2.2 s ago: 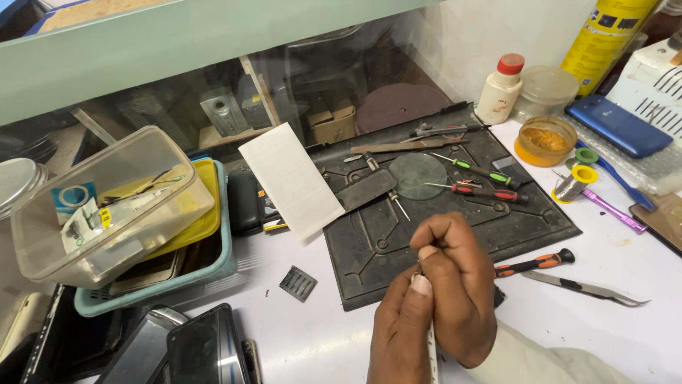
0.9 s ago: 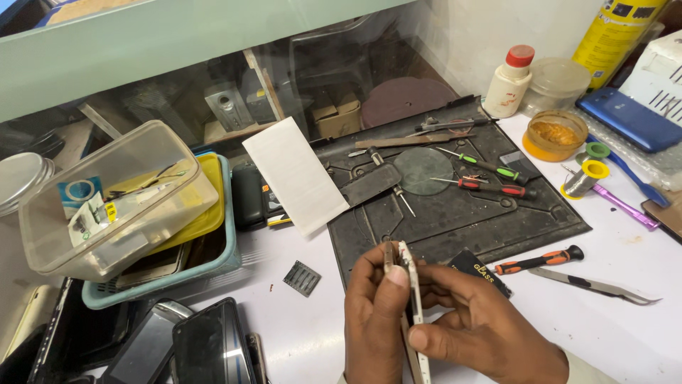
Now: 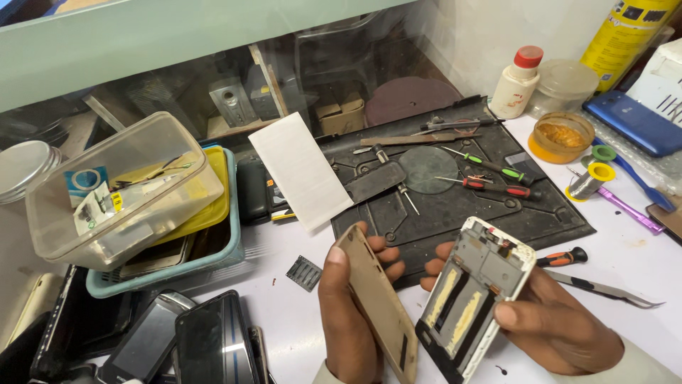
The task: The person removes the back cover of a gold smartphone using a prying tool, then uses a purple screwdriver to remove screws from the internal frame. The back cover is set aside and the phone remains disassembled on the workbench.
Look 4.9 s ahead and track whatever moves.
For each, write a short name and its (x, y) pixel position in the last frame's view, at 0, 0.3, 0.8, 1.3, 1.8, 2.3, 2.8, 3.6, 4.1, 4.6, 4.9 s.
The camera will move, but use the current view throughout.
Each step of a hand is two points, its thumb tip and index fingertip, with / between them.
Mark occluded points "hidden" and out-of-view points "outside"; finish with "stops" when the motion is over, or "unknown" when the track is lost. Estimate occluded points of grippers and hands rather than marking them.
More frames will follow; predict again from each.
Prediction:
gold phone back cover: (378, 304) (372, 301) (340, 303) (342, 316) (323, 308) stops
smartphone body with exposed frame: (475, 299) (486, 304) (491, 320) (485, 316) (487, 315) (451, 320) (452, 345) (472, 344) (470, 338) stops
small black packet labelled Glass: (463, 264) (463, 264) (463, 264) (463, 264) (463, 264) (463, 264) (505, 290) (511, 305) (446, 219) stops
left hand: (332, 251)/(366, 228) (313, 234)/(354, 224) (314, 259)/(290, 226) (310, 270)/(285, 230) (463, 355)/(444, 262) (424, 368)/(404, 259) outside/(411, 281) outside/(427, 287) outside/(427, 287) outside/(400, 296) (414, 350)/(393, 296)
right hand: (507, 310)/(460, 250) (517, 322)/(466, 252) (525, 364)/(471, 263) (500, 361)/(476, 265) (495, 365)/(482, 255) (533, 338)/(500, 308) (498, 315)/(507, 268) (494, 278)/(499, 266) (536, 217)/(528, 198) (597, 303)/(589, 285) (596, 289)/(581, 266)

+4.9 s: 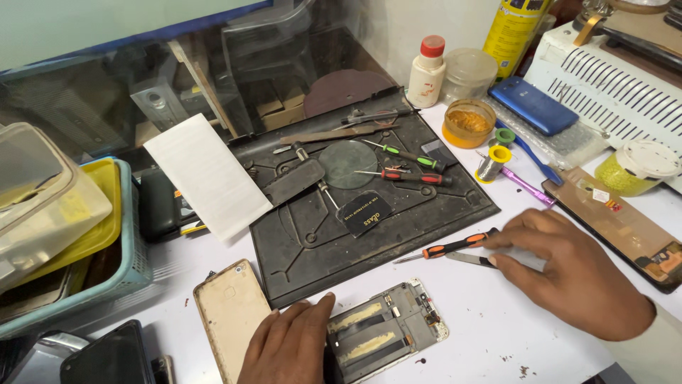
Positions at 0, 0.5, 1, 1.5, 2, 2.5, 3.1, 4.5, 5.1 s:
purple screwdriver: (523, 185) (523, 185) (523, 185) (523, 185) (513, 180) (554, 206) (446, 308) (369, 343) (357, 344)
left hand: (342, 346)/(320, 295) (321, 345)/(313, 295) (328, 340)/(318, 293) (321, 331)/(323, 296) (325, 333)/(319, 298) outside/(311, 301) outside/(314, 299) outside/(316, 294) outside/(296, 306)
right hand: (496, 263)/(484, 243) (475, 250)/(463, 228) (469, 250)/(454, 232) (520, 165)/(511, 152) (532, 198)/(539, 192) (568, 221)/(568, 205) (452, 309)/(445, 292) (381, 353)/(385, 325) (367, 371)/(398, 332)

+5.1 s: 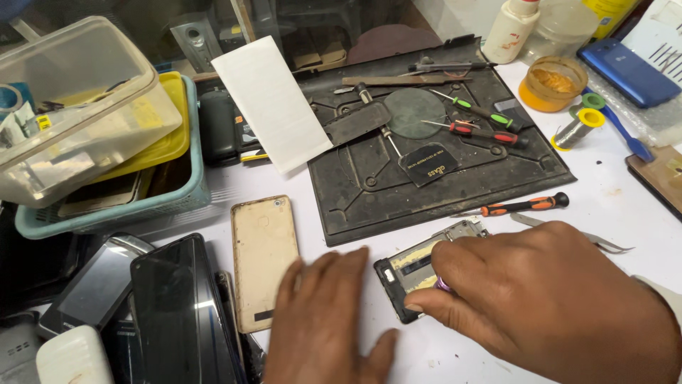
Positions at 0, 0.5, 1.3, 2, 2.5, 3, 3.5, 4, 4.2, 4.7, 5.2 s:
purple screwdriver: (441, 283) (422, 306) hidden hidden hidden hidden hidden hidden (427, 306) (428, 304) (436, 297)
left hand: (384, 332)/(358, 246) (401, 332)/(375, 251) (402, 332)/(378, 254) (402, 331)/(378, 253) (403, 331)/(378, 251) (403, 331)/(378, 253) stops
right hand: (433, 314)/(467, 283) (458, 315)/(452, 290) (466, 345)/(439, 321) (457, 313)/(476, 282) (448, 315)/(463, 279) (450, 340)/(437, 304) (477, 326)/(440, 310) (459, 323)/(444, 311) (454, 334)/(439, 303) (446, 328)/(436, 299) (441, 311)/(428, 270)

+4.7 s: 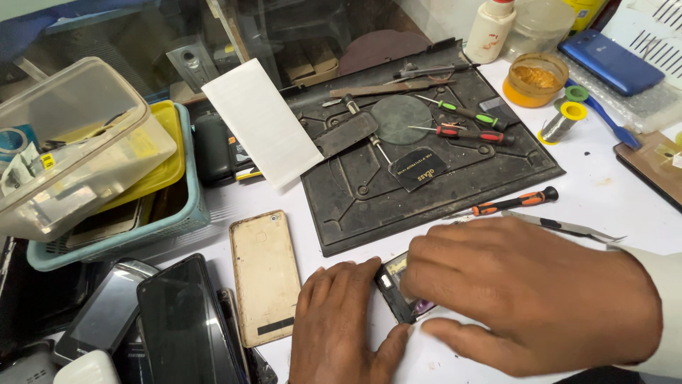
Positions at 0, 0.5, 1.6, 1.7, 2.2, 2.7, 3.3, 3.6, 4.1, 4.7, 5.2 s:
purple screwdriver: (423, 306) (430, 299) (453, 270) (451, 267) (477, 209) (480, 214) (443, 252) (446, 285) (437, 293) hidden hidden
left hand: (402, 334)/(373, 260) (401, 334)/(370, 261) (405, 318)/(399, 299) (400, 314)/(397, 300) (327, 225)/(327, 220) (327, 227)/(319, 202) (404, 336)/(350, 239) (405, 337)/(354, 243) (397, 334)/(357, 246) (395, 312)/(372, 261) (392, 316)/(375, 264)
right hand: (441, 329)/(429, 301) (434, 313)/(420, 273) (461, 280)/(449, 254) (457, 277)/(449, 248) (483, 207)/(489, 182) (483, 214)/(496, 180) (456, 260)/(451, 211) (448, 299)/(430, 246) (436, 313)/(418, 267) (425, 340)/(436, 308) (454, 340)/(433, 321)

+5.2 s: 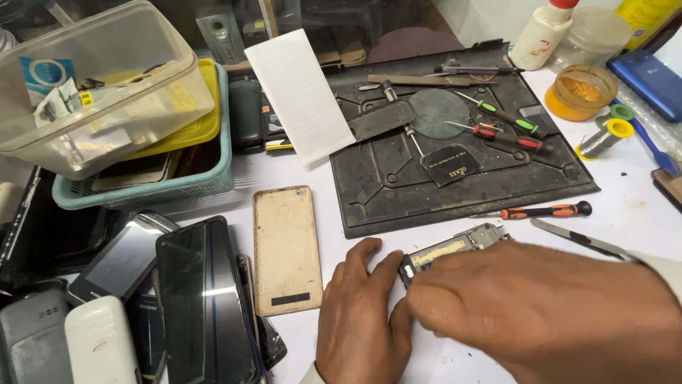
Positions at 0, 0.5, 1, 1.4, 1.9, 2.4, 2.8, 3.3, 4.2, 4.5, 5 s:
right hand: (471, 339)/(452, 317) (462, 320)/(466, 297) (458, 345)/(451, 304) (488, 338)/(450, 321) (476, 339)/(434, 309) (475, 324)/(461, 303) (449, 328)/(469, 288) (483, 339)/(462, 326) (490, 326)/(453, 309) (485, 323)/(450, 305) (481, 325)/(450, 308)

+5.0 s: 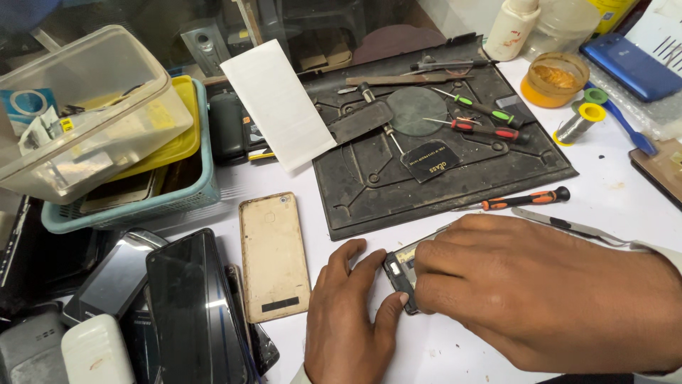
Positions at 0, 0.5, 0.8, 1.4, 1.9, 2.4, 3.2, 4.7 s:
smartphone body with exposed frame: (436, 265) (436, 265) (436, 265) (436, 265) (436, 265) (436, 265) (436, 265) (493, 243)
purple screwdriver: hidden (423, 304) hidden hidden hidden (438, 291) (439, 294) (353, 299)
left hand: (400, 300)/(378, 249) (400, 301)/(378, 250) (400, 300)/(380, 249) (397, 301)/(379, 250) (397, 302)/(380, 249) (399, 297)/(376, 250) (386, 284)/(395, 282) (378, 270)/(382, 273)
right hand: (462, 314)/(431, 300) (459, 307)/(439, 292) (437, 314)/(454, 288) (438, 320)/(430, 293) (440, 315)/(426, 291) (460, 301)/(443, 275) (459, 317)/(451, 297) (496, 236)/(487, 203)

